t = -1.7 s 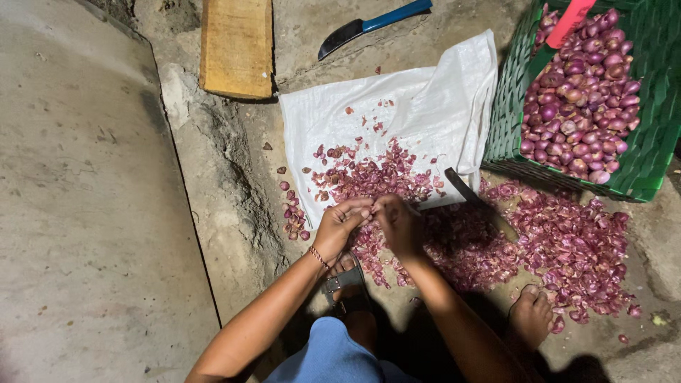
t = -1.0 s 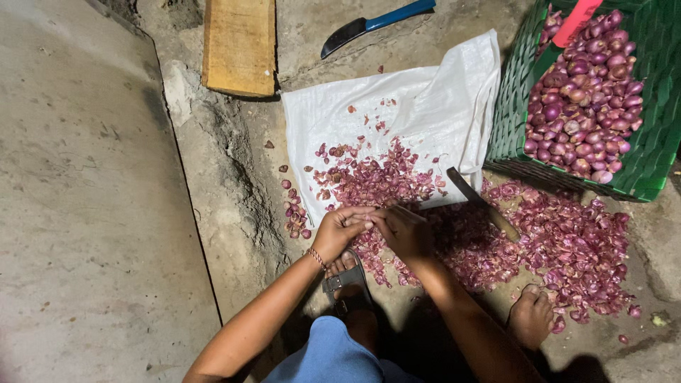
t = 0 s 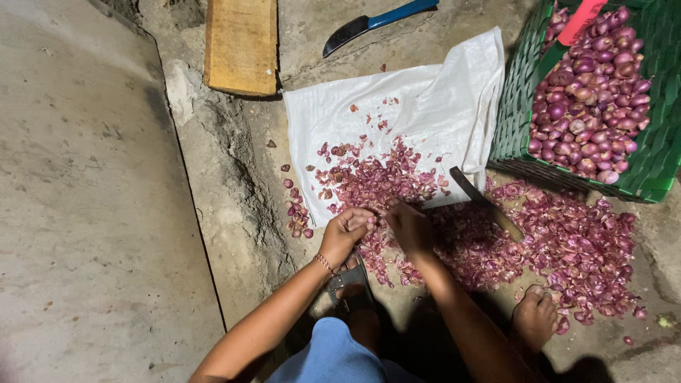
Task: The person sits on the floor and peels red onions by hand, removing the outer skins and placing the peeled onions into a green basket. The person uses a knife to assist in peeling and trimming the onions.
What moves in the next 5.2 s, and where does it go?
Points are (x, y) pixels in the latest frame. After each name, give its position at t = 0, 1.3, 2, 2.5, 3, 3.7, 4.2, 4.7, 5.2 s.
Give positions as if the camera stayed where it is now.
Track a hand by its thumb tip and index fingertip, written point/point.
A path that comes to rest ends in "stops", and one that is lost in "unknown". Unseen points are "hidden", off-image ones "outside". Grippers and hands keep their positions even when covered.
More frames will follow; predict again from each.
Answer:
small red onion: (369, 222) (396, 166) (377, 177) (376, 180) (384, 182) (381, 188) (383, 188) (380, 193) (401, 189)
left hand: (371, 226)/(373, 216) (391, 166)/(401, 163) (376, 177)/(376, 169) (370, 179)/(370, 168) (372, 183)/(377, 174) (372, 187)/(376, 178) (372, 189)/(375, 180) (374, 190)/(382, 180) (373, 197)/(378, 189)
right hand: (388, 207)/(392, 215) (402, 172)/(403, 167) (379, 179)/(386, 175) (381, 181)/(388, 181) (391, 179)/(388, 178) (386, 187)/(386, 184) (391, 182)/(393, 177) (384, 195)/(390, 191) (405, 192)/(403, 177)

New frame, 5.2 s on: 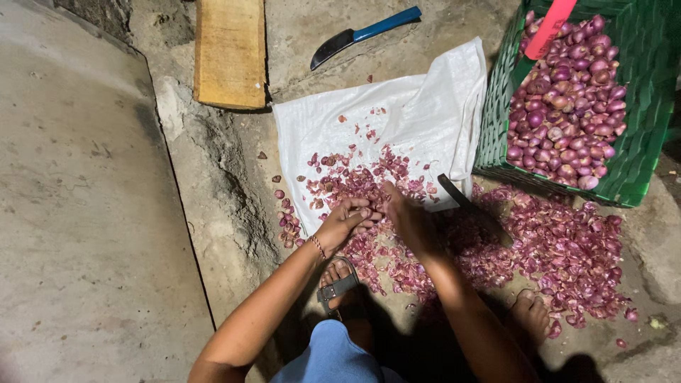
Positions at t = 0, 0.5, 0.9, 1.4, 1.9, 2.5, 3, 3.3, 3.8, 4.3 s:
small red onion: (392, 204) (595, 202) hidden hidden hidden hidden hidden hidden hidden hidden
small red onion: hidden hidden hidden hidden hidden hidden (362, 216) (364, 216) (362, 233) (359, 224)
left hand: (364, 212)/(369, 204) (344, 204)/(355, 202) (356, 237)/(377, 226) (337, 211)/(348, 199) (367, 217)/(371, 208) (351, 212)/(355, 216) (355, 211)/(364, 209) (359, 217)/(363, 212) (362, 233)/(364, 235) (360, 227)/(363, 233)
right hand: (395, 207)/(393, 192) (547, 167)/(543, 155) (451, 174)/(450, 169) (387, 217)/(383, 210) (401, 196)/(398, 193) (379, 220)/(377, 212) (385, 210)/(389, 216) (387, 211)/(373, 216) (365, 234)/(364, 239) (393, 223)/(388, 229)

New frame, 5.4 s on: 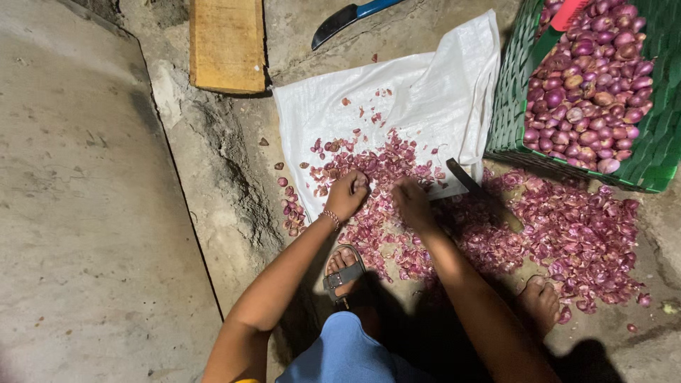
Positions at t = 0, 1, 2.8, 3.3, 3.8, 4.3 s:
small red onion: (361, 184) (375, 196) hidden hidden hidden hidden
left hand: (363, 187)/(363, 185) (372, 194)/(374, 196) (332, 187)/(337, 171) (334, 193)/(335, 184) (340, 191)/(341, 179) (356, 163)/(364, 164)
right hand: (393, 186)/(397, 197) (384, 195)/(372, 197) (532, 167)/(535, 168) (422, 150)/(418, 149) (409, 142)/(410, 146) (398, 155)/(406, 156)

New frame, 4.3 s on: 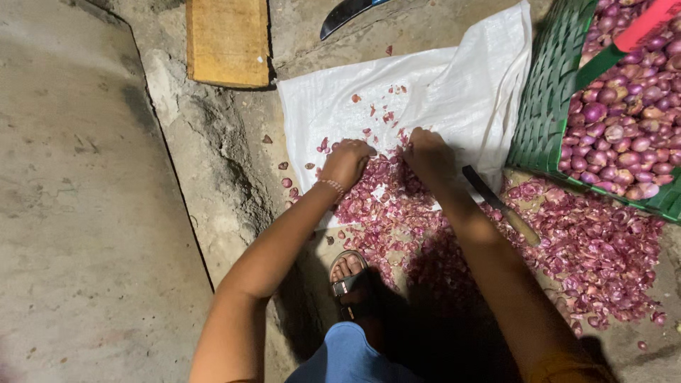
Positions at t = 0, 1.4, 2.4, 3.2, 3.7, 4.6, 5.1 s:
left hand: (367, 154)/(375, 156) (350, 146)/(354, 147) (358, 170)/(354, 172) (347, 175)/(361, 173) (365, 173)/(379, 180) (363, 175)/(367, 170) (347, 165)/(357, 165)
right hand: (412, 146)/(421, 146) (421, 138)/(415, 133) (390, 162)/(391, 163) (389, 164)/(386, 177) (369, 186)/(364, 188) (414, 169)/(408, 168) (389, 165)/(390, 171)

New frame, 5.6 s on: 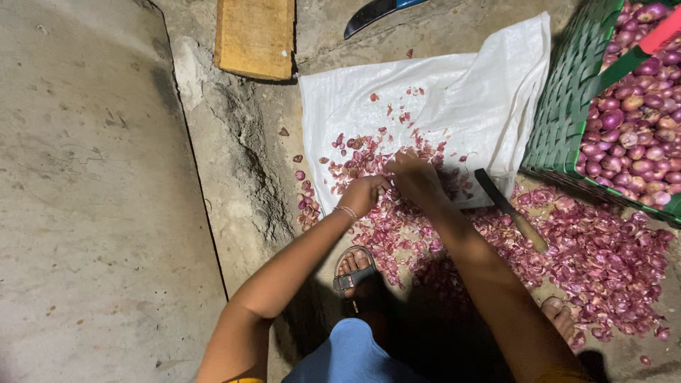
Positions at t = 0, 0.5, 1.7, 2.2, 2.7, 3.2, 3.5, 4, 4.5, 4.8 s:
handful of red onions: hidden hidden hidden (366, 167) (381, 187) (492, 200) outside hidden hidden hidden
left hand: (374, 186)/(387, 185) (387, 188)/(389, 183) (370, 180)/(374, 178) (366, 166)/(368, 174) (370, 172)/(382, 181) (349, 172)/(362, 174) (370, 190)/(374, 188) (388, 223)/(398, 195) (404, 180)/(406, 176) (400, 178)/(402, 172)
right hand: (396, 169)/(391, 169) (411, 153)/(413, 166) (410, 169)/(407, 175) (392, 172)/(395, 175) (384, 179)/(380, 193) (501, 182)/(490, 199) (642, 164)/(618, 169) (427, 168)/(427, 180) (423, 165)/(421, 165) (442, 163)/(439, 169)

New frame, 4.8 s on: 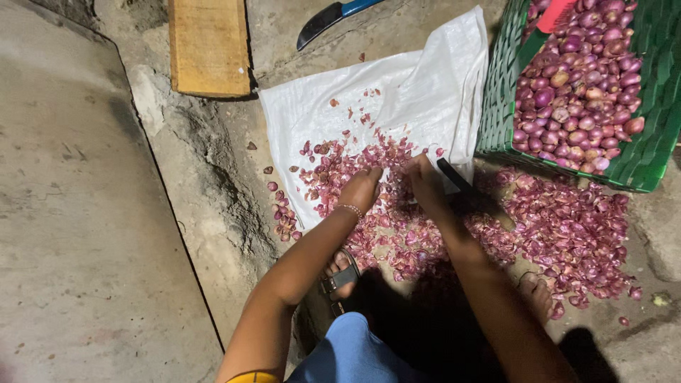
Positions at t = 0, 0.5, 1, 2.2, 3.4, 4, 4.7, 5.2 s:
left hand: (374, 183)/(376, 177) (360, 185)/(369, 187) (383, 212)/(387, 207) (427, 177)/(456, 191) (312, 186)/(330, 178) (325, 182)/(338, 177) (342, 199)/(347, 196) (369, 189)/(372, 183)
right hand: (412, 164)/(410, 170) (399, 197)/(401, 192) (405, 190)/(413, 186) (465, 176)/(440, 189) (540, 112)/(527, 103) (548, 81)/(530, 73) (417, 161)/(410, 156) (403, 143)/(398, 144)

